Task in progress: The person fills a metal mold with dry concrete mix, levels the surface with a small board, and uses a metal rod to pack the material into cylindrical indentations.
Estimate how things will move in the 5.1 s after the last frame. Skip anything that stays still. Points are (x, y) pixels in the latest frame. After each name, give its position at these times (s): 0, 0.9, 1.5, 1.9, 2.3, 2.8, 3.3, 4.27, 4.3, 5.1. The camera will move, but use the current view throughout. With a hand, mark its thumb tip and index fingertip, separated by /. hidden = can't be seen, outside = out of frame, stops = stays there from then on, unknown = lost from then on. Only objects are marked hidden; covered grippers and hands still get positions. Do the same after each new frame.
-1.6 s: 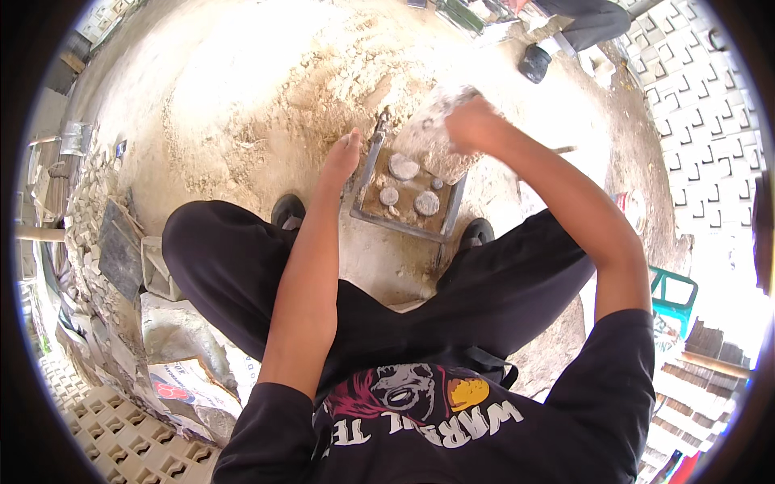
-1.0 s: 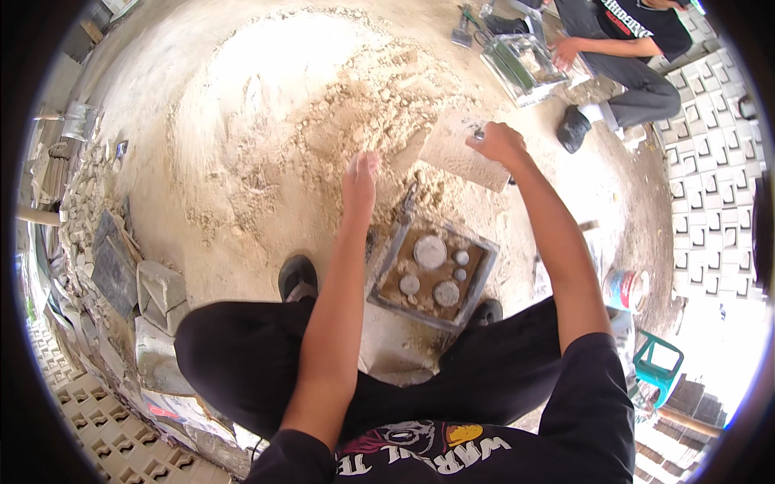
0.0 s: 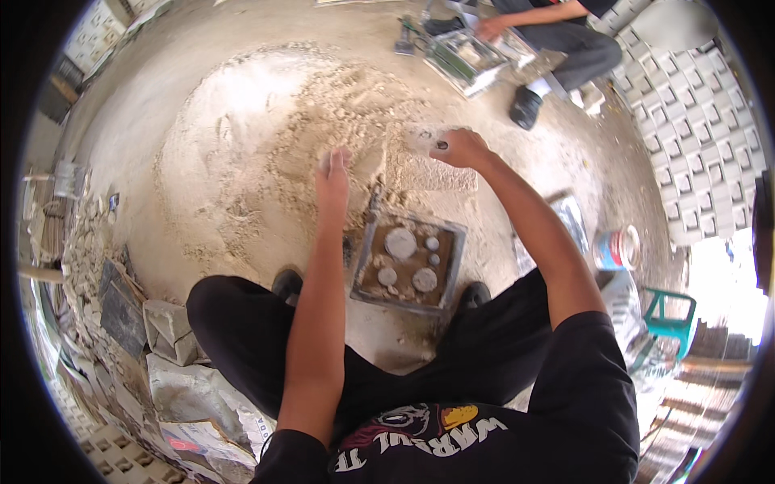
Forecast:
flat rectangular trowel board with handle: (430, 157) (477, 264) (466, 199) (416, 166) (383, 158) (414, 149) (466, 252) (447, 191) (445, 189) (388, 160)
left hand: (337, 151)/(348, 149) (415, 208)/(403, 202) (337, 183)/(335, 185) (320, 161)/(324, 163) (300, 167)/(312, 164) (319, 158)/(329, 156) (399, 204)/(391, 203) (344, 186)/(336, 184) (345, 181)/(338, 179) (315, 154)/(314, 153)
right hand: (435, 157)/(447, 152) (464, 265)/(477, 248) (453, 189)/(469, 181) (400, 157)/(415, 150) (374, 157)/(391, 153) (416, 146)/(427, 141) (461, 253)/(479, 240) (433, 180)/(447, 172) (430, 176)/(445, 168) (379, 154)/(393, 150)

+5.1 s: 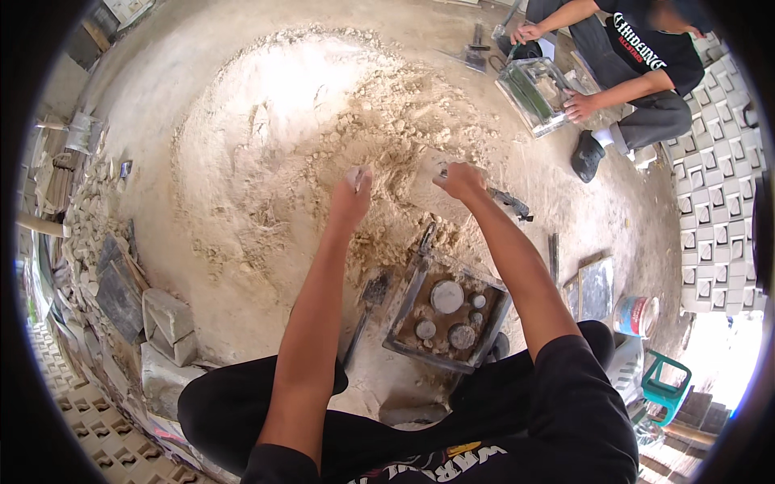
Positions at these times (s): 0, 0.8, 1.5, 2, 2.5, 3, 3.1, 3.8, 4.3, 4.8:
flat rectangular trowel board with handle: (443, 188) (485, 199) (503, 283) (487, 325) (503, 308) (477, 213) (474, 198) (438, 191) stops
metal tamping rod with block head: (364, 316) (364, 316) (364, 316) (364, 316) (364, 316) (364, 316) (364, 316) (364, 316) (364, 316) (379, 265)
left hand: (369, 172)/(366, 169) (443, 171)/(423, 162) (436, 224)/(420, 209) (423, 291)/(419, 276) (417, 291)/(412, 274) (404, 237)/(390, 212) (393, 229)/(382, 207) (340, 264)/(339, 262) (318, 306)/(321, 296) (292, 242)/(286, 234)
right hand: (436, 180)/(451, 177) (479, 196)/(494, 188) (503, 292)/(520, 279) (482, 324)/(484, 319) (506, 303)/(509, 297) (485, 222)/(497, 212) (478, 206)/(490, 199) (357, 268)/(364, 266) (356, 328)/(357, 327) (366, 238)/(371, 251)

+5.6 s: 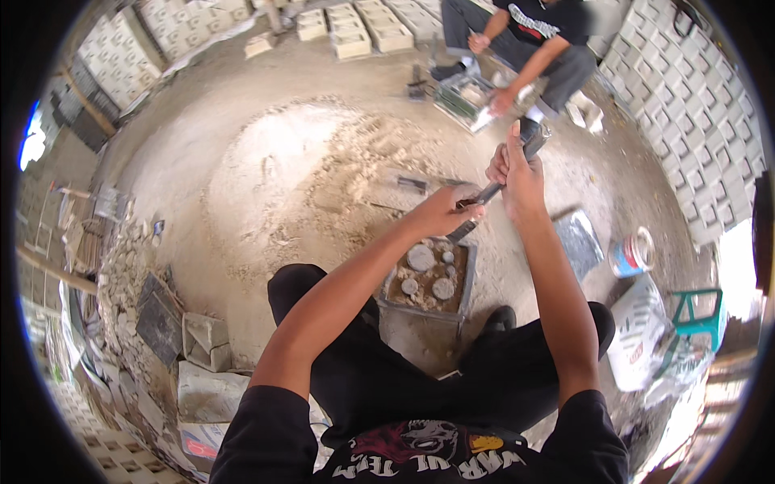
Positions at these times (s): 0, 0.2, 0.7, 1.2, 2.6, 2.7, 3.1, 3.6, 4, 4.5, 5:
metal tamping rod with block head: (494, 188) (503, 226) (485, 251) (483, 254) (491, 242) (484, 236) (490, 245) (491, 254) (485, 267) (486, 281) (478, 294)
left hand: (481, 209)/(477, 206) (484, 248)/(483, 244) (404, 230)/(396, 227) (376, 266)/(378, 274) (375, 267)/(376, 278) (376, 267)/(377, 279) (375, 266)/(373, 277) (377, 258)/(378, 277) (377, 257)/(378, 275) stops
right hand: (516, 120)/(513, 158) (534, 161)/(530, 198) (502, 214)/(493, 244) (504, 223)/(495, 248) (507, 211)/(496, 234) (498, 209)/(489, 232) (504, 216)/(495, 242) (504, 223)/(493, 249) (498, 241)/(488, 265) (498, 257)/(484, 281) (490, 275)/(476, 300)

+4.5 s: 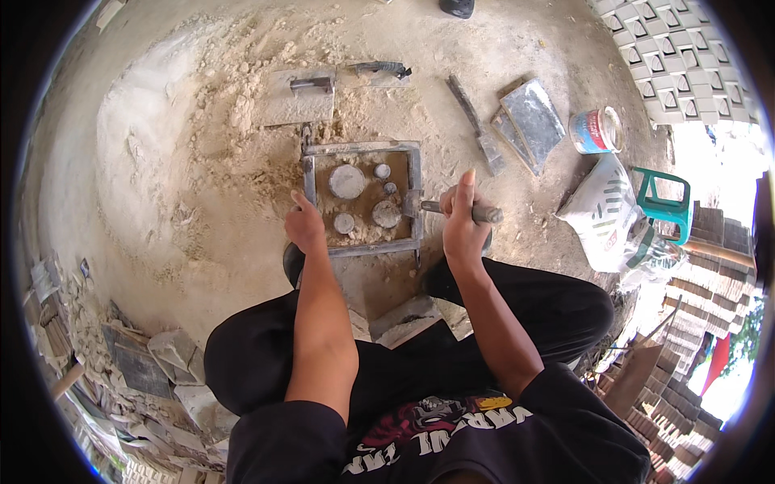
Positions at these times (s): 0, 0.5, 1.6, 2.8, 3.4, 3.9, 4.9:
metal tamping rod with block head: (448, 209) (442, 232) (433, 214) (433, 143) (422, 167) (433, 187) (447, 234)
right hand: (462, 180)/(446, 212) (454, 207)/(441, 242) (454, 189)/(439, 215) (442, 102)/(441, 139) (424, 127)/(427, 168) (443, 152)/(441, 191) (459, 207)/(447, 240)

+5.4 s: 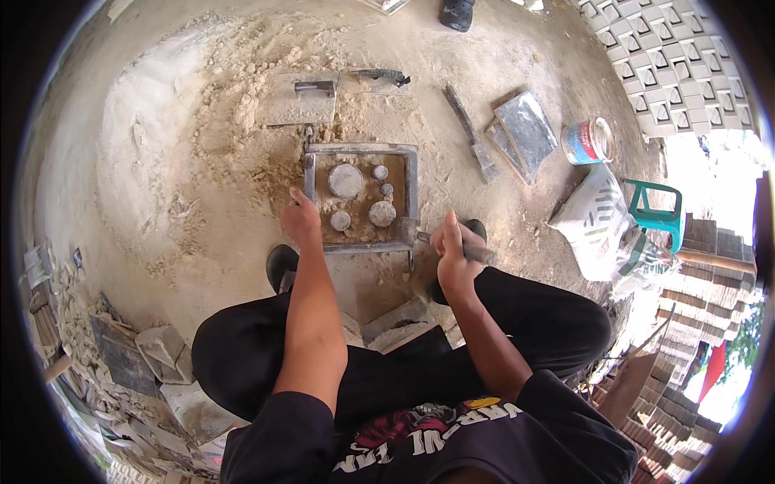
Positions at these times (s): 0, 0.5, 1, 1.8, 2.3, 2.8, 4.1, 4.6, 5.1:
metal tamping rod with block head: (443, 244) (441, 246) (441, 249) (427, 205) (424, 193) (422, 188) (429, 225) (431, 235) (439, 233)
right hand: (449, 215)/(443, 249) (440, 214)/(434, 245) (446, 216)/(436, 246) (437, 180)/(428, 211) (431, 159)/(425, 194) (429, 152)/(424, 186) (437, 195)/(431, 225) (452, 209)/(439, 239) (451, 203)/(437, 232)

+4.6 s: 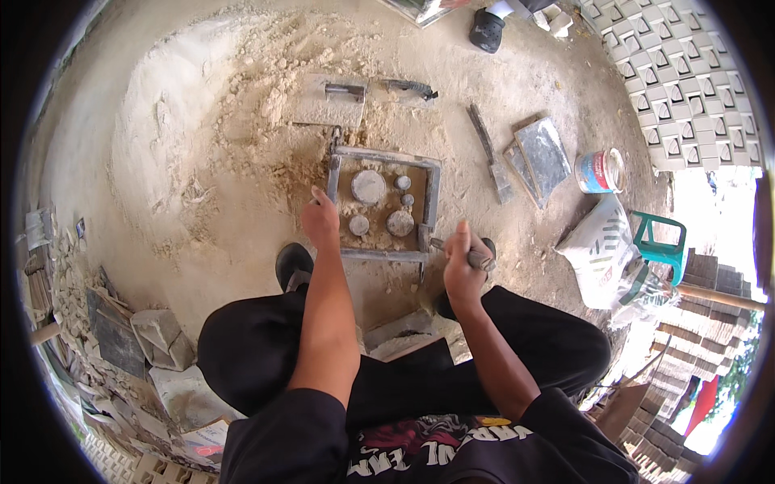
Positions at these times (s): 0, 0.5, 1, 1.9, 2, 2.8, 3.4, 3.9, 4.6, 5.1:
metal tamping rod with block head: (451, 248) (458, 247) (453, 211) (448, 176) (449, 176) (433, 149) (438, 165) (456, 169) (422, 166) (382, 149)
right hand: (473, 225)/(458, 253) (473, 220)/(456, 247) (471, 183)/(458, 211) (459, 142)/(450, 174) (457, 143)/(450, 175) (419, 129)/(430, 162) (435, 161)/(448, 180) (468, 155)/(471, 182) (424, 142)/(423, 165) (373, 118)/(385, 149)

